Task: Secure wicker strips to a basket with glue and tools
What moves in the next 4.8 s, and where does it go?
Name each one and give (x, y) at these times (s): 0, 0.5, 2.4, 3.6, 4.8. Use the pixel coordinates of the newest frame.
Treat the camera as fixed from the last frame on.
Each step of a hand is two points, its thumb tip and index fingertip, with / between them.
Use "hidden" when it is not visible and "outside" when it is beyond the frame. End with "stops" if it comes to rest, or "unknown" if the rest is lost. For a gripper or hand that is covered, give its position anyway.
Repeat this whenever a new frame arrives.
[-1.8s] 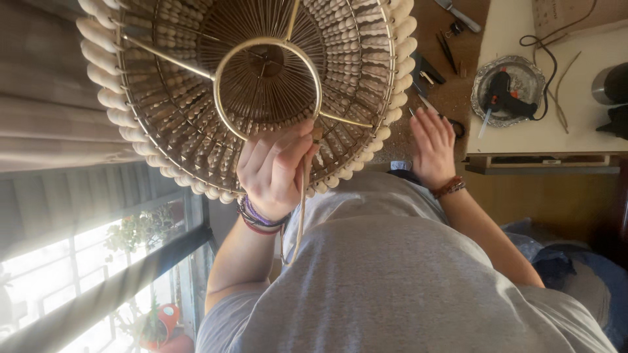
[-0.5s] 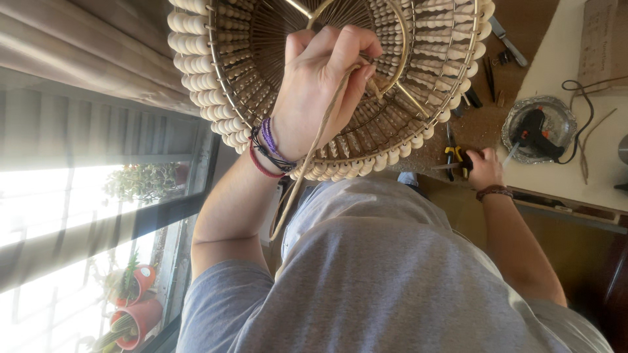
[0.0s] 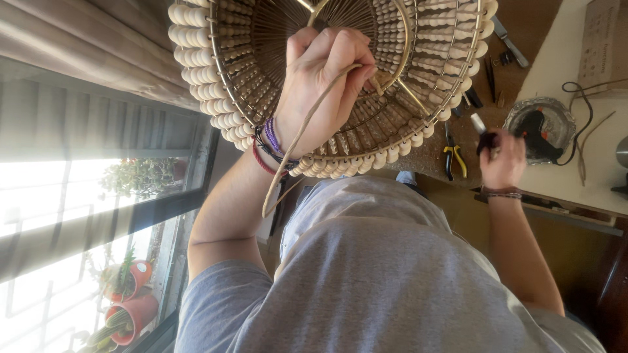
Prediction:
black-handled scissors: (485, 136) (435, 142) (387, 118) (493, 132) (465, 142)
black hot glue gun: (534, 132) (534, 132) (534, 132) (534, 132) (556, 112)
long tan wicker strip: (296, 139) (286, 138) (308, 141) (314, 184) (339, 158)
left hand: (362, 58)/(364, 68) (353, 59)/(354, 68) (360, 43)/(355, 51) (367, 79)/(375, 70) (400, 70)/(377, 68)
right hand: (489, 144)/(492, 131) (425, 182)/(425, 147) (401, 149)/(413, 125) (477, 153)/(481, 147) (551, 116)/(564, 130)

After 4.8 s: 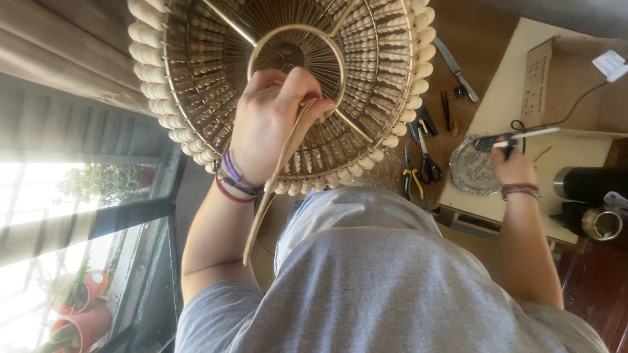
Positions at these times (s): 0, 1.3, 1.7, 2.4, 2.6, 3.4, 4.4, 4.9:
black hot glue gun: (498, 143) (396, 126) (394, 125) (389, 136) (392, 134) (397, 131) (397, 135) (393, 141)
long tan wicker strip: (275, 176) (249, 150) (253, 148) (245, 149) (246, 149) (248, 148) (248, 154) (250, 154)
left hand: (334, 99)/(311, 97) (330, 75)/(302, 70) (330, 75)/(305, 69) (326, 78)/(304, 75) (327, 79)/(304, 78) (327, 81)/(306, 79) stops
right hand: (495, 147)/(507, 160) (389, 138)/(396, 148) (388, 137)/(410, 131) (385, 154)/(416, 132) (386, 153)/(419, 131) (388, 148)/(412, 135) (388, 150)/(420, 133) (388, 155)/(420, 138)

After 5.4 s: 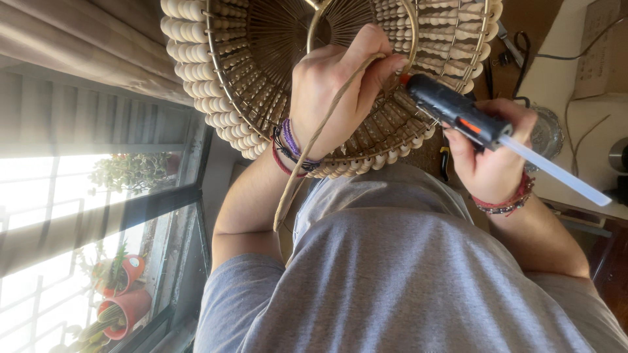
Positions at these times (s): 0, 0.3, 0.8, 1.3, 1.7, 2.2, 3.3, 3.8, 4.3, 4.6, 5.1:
black hot glue gun: (457, 112) (458, 113) (493, 105) (480, 103) (546, 122) (522, 142) (520, 150) stops
long tan wicker strip: (314, 139) (312, 139) (275, 140) (278, 150) (387, 162) (414, 147) hidden hidden (388, 160) (395, 152) (398, 158)
left hand: (400, 57)/(380, 56) (400, 56)/(378, 57) (391, 52)/(380, 56) (393, 49)/(382, 57) (399, 151)/(389, 130) (383, 129)/(386, 132) (396, 131)/(371, 123) (394, 133)/(370, 118) (397, 115)/(401, 101) (411, 112)/(429, 95) (399, 111)/(396, 99)
right hand: (454, 126)/(492, 109) (453, 132)/(495, 109) (486, 127)/(507, 99) (477, 124)/(504, 109) (538, 130)/(567, 117) (512, 161)/(547, 138) (392, 134)/(407, 149) (385, 131)/(404, 148) (386, 132)/(384, 139) (393, 134)/(387, 143) (393, 140)/(393, 147)

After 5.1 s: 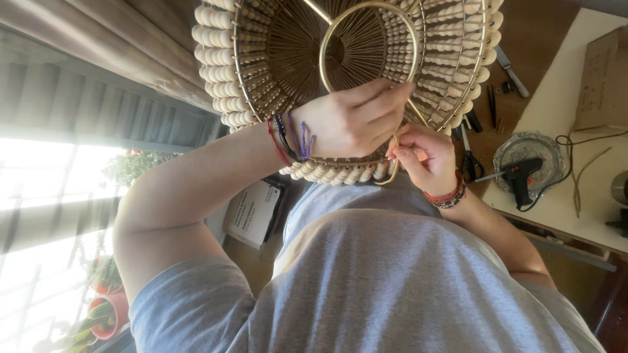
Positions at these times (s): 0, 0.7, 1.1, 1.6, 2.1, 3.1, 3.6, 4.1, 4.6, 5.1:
long tan wicker strip: (396, 162) (394, 155) (385, 137) (335, 144) (294, 140) (302, 141) (289, 146) (280, 162) (330, 175) (327, 178)
left hand: (399, 118)/(398, 108) (392, 152)/(388, 134) (392, 148)/(390, 153) (318, 161)/(327, 163) (269, 163)/(279, 165) (258, 169)/(269, 160) (246, 169)/(268, 159) (257, 187)/(262, 171) (292, 219)/(296, 220) (288, 204)/(295, 211)
right hand: (394, 148)/(393, 155) (399, 153)/(394, 152) (388, 106)/(383, 88) (363, 92)/(357, 95) (343, 95)/(352, 88) (387, 86)/(397, 102) unknown

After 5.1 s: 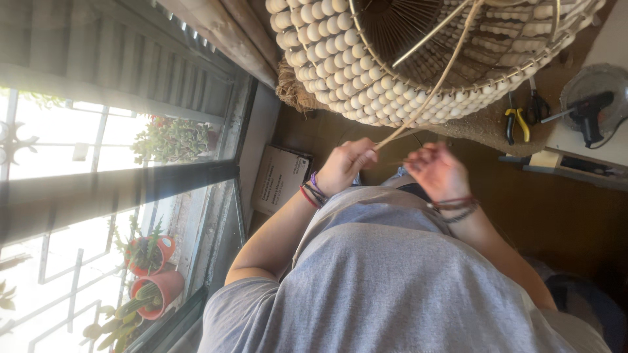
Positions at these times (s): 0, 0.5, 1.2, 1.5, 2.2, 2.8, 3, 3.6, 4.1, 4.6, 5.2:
long tan wicker strip: (412, 120) (415, 175) (445, 165) (506, 173) (443, 187) (486, 165) (495, 156) (500, 141) (486, 148) (477, 175) (429, 184)
left hand: (373, 151)/(379, 159) (406, 188)/(405, 156) (417, 177)/(411, 177) (461, 212)/(467, 189) (348, 187)/(349, 191) (437, 206)/(452, 146) (466, 188)/(458, 186) (403, 164)/(395, 167) (391, 182)/(392, 175) (452, 194)/(466, 148) (401, 194)/(404, 188)
right hand: (440, 142)/(430, 146) (432, 164)/(419, 167) (519, 147)/(507, 161) (458, 179)/(448, 187) outside (604, 161)/(580, 172) (541, 155)/(523, 164) outside outside/(601, 160) (528, 161)/(508, 171) (491, 180)/(480, 185)

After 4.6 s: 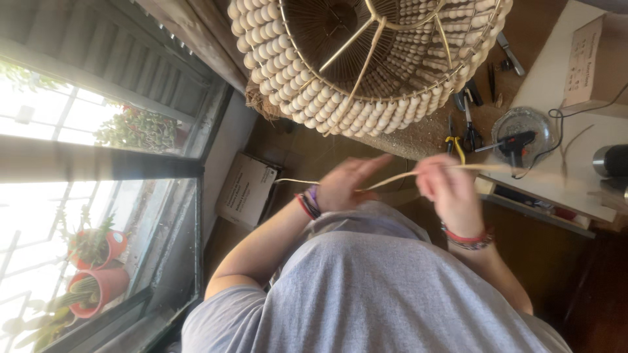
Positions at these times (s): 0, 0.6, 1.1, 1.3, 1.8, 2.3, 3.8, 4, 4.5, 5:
long tan wicker strip: (397, 176) (350, 177) (354, 164) (337, 186) (369, 158) (342, 146) (367, 67) (359, 69) (336, 90) (339, 96)
left hand: (382, 197)/(394, 154) (330, 188)/(336, 185) (293, 175)/(295, 174) (331, 198)/(345, 159) (328, 190)/(346, 163) (320, 158)/(324, 164) (354, 92)/(356, 101) (340, 84)/(346, 93) (297, 94)/(301, 103) (300, 81)/(287, 98)
right hand: (431, 163)/(416, 171) (392, 171)/(383, 176) (443, 167)/(426, 172) (358, 173)/(347, 184) (333, 179)/(334, 202) (328, 179)/(327, 166) (440, 55)/(436, 53) (438, 54)/(435, 53) (396, 62)/(389, 64) (368, 63)/(365, 57)

